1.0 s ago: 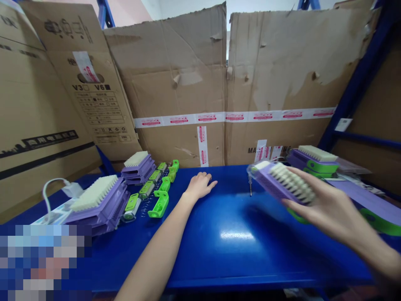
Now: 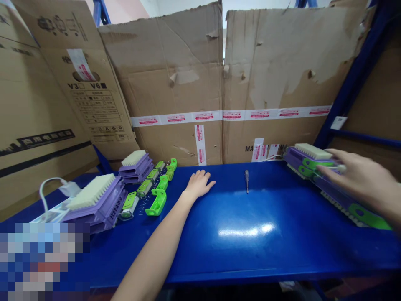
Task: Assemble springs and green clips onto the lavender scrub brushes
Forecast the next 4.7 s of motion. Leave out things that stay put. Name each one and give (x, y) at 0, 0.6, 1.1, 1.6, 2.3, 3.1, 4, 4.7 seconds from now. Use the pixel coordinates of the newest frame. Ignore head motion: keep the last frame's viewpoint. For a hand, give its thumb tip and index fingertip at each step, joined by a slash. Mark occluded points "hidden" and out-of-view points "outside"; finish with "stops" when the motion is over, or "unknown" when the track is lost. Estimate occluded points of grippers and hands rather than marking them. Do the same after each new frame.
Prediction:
assembled lavender brush with green clip: (351, 182) (365, 186) stops
lavender scrub brush: (135, 161) (135, 161) (137, 159) (139, 157) (212, 169) stops
green U-shaped clip: (157, 202) (157, 202) (157, 202) (157, 202) (157, 202) (157, 202) (215, 179) (239, 163)
left hand: (215, 182)/(209, 179) (202, 173)/(197, 172) (157, 151)/(145, 148) (148, 154)/(127, 147) (219, 173)/(206, 165) (188, 173)/(182, 170) (214, 192)/(219, 195) (221, 171)/(219, 167)
right hand: (318, 165)/(319, 152) (241, 173)/(242, 175) (240, 173)/(241, 174) (241, 173)/(241, 173) (240, 174)/(240, 173) (239, 174)/(239, 172) (223, 177)/(221, 172) (239, 163)/(242, 161)

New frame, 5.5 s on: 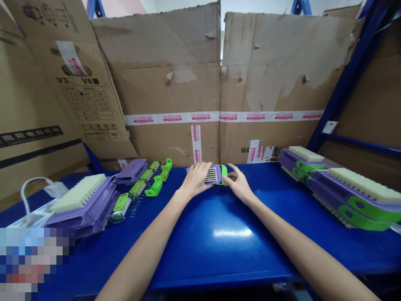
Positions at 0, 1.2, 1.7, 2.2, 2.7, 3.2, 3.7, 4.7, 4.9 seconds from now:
green U-shaped clip: (223, 174) (222, 170) (221, 174) (220, 178) (219, 169) (219, 170) (221, 173) (216, 187) (218, 183)
right hand: (223, 175)/(226, 164) (220, 177)/(220, 163) (220, 176)/(220, 164) (216, 184)/(222, 159) (219, 176)/(220, 160) (223, 168)/(217, 168) (222, 170)/(216, 173) (217, 188)/(218, 167) (222, 181)/(221, 166)

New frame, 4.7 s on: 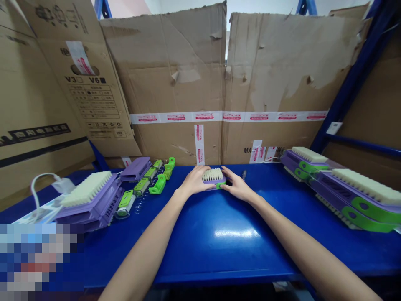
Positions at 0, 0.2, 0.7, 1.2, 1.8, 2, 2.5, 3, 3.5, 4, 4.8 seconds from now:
lavender scrub brush: (212, 178) (211, 177) (210, 174) (212, 165) stops
metal coil spring: (138, 206) (138, 206) (138, 206) (140, 203) (142, 199) (143, 198) (205, 195) (223, 175) (231, 174) (229, 176) (234, 165)
small flat green end cap: (126, 198) (126, 198) (126, 198) (126, 198) (126, 198) (126, 198) (126, 198) (159, 189) (186, 181) (207, 175) (210, 181)
left hand: (215, 187)/(211, 169) (213, 184)/(209, 167) (214, 173)/(209, 163) (183, 174)/(177, 174) (142, 203)/(142, 202) (138, 194)/(133, 197) (200, 200)/(201, 202) (138, 194)/(133, 193) (138, 188)/(141, 183) (204, 183)/(210, 182) (209, 180)/(210, 173)
right hand: (220, 186)/(221, 166) (225, 180)/(224, 165) (224, 180)/(222, 168) (224, 182)/(221, 170) (225, 181)/(222, 170) (225, 181)/(222, 169) (213, 192)/(204, 179) (228, 178)/(224, 170) (230, 173)/(229, 158) (238, 168)/(237, 155) (222, 173)/(219, 173)

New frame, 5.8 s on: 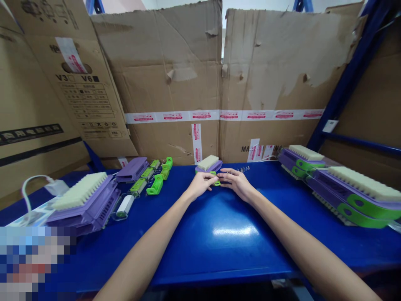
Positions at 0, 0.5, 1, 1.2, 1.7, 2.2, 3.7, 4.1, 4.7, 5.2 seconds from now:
metal coil spring: (240, 171) (242, 169) (244, 173) (239, 177) (237, 175) (244, 173) (243, 172) (238, 176) (234, 180) (231, 180)
left hand: (219, 178)/(220, 179) (223, 180)/(221, 179) (222, 178)/(222, 179) (222, 182)/(221, 179) (221, 181)/(220, 176) (219, 179)/(216, 167) (222, 177)/(220, 177) (218, 179)/(214, 168) (216, 179)/(217, 169) (218, 182)/(219, 173)
right hand: (222, 174)/(221, 170) (222, 170)/(223, 173) (220, 177)/(218, 167) (217, 177)/(216, 172) (217, 176)/(218, 171) (220, 171)/(224, 174) (222, 175)/(221, 173) (217, 179)/(217, 175) (216, 181)/(215, 174) (217, 182)/(215, 176)

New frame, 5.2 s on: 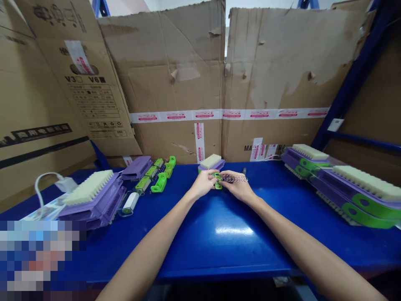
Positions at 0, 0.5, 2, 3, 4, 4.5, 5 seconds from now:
lavender scrub brush: (212, 163) (212, 163) (212, 163) (210, 170) (211, 173) (209, 168) (207, 169)
metal coil spring: (234, 179) (230, 192) (229, 164) (231, 158) (234, 166) (236, 163) (236, 163)
small flat green end cap: (218, 181) (219, 185) (220, 182) (242, 162) (250, 163) (253, 158) (254, 158)
left hand: (221, 181)/(222, 172) (227, 188)/(228, 179) (223, 184)/(220, 173) (213, 171)/(205, 168) (213, 183)/(208, 163) (209, 177)/(206, 160) (207, 177)/(204, 161)
right hand: (220, 181)/(218, 175) (218, 184)/(221, 181) (219, 177)/(219, 172) (237, 163)/(237, 158) (247, 159)/(248, 168) (251, 156)/(252, 164) (252, 155)/(254, 163)

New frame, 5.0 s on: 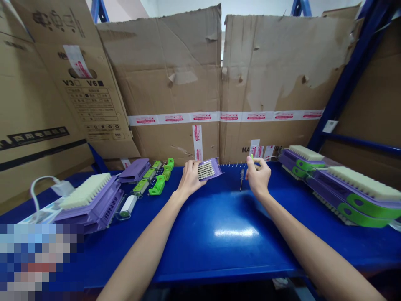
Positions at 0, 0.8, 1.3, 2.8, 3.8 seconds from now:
small flat green end cap: (251, 160) (226, 171) (225, 176) (229, 169) (220, 165)
left hand: (205, 178)/(202, 162) (206, 181)/(206, 164) (205, 181)/(209, 166) (208, 181)/(209, 164) (205, 180)/(204, 163)
right hand: (248, 156)/(251, 164) (227, 169)/(227, 170) (225, 176)/(226, 169) (227, 169)/(230, 167) (219, 177)/(219, 167)

